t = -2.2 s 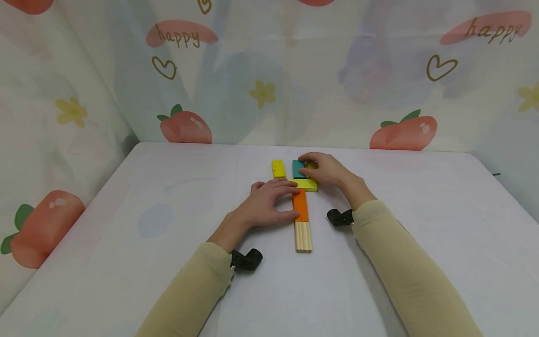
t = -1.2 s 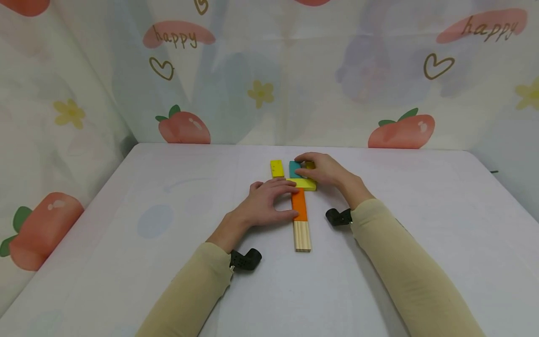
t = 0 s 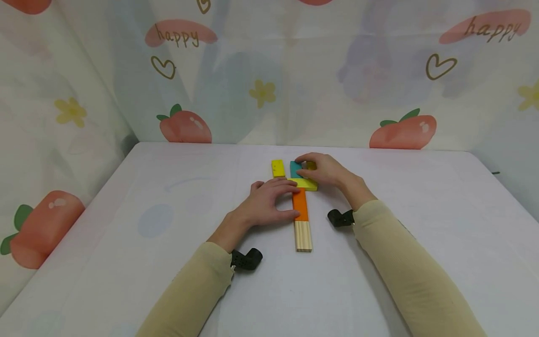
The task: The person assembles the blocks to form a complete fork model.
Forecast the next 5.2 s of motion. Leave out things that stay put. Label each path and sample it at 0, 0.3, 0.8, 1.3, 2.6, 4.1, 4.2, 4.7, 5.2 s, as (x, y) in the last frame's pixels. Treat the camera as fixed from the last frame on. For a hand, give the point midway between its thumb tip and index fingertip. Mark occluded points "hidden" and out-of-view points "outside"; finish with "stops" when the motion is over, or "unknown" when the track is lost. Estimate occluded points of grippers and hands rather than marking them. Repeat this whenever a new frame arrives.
left hand: (309, 202) (309, 202) (306, 196) (299, 188) (279, 174) (287, 167) stops
right hand: (306, 167) (308, 166) (313, 166) (312, 172) (307, 186) unknown

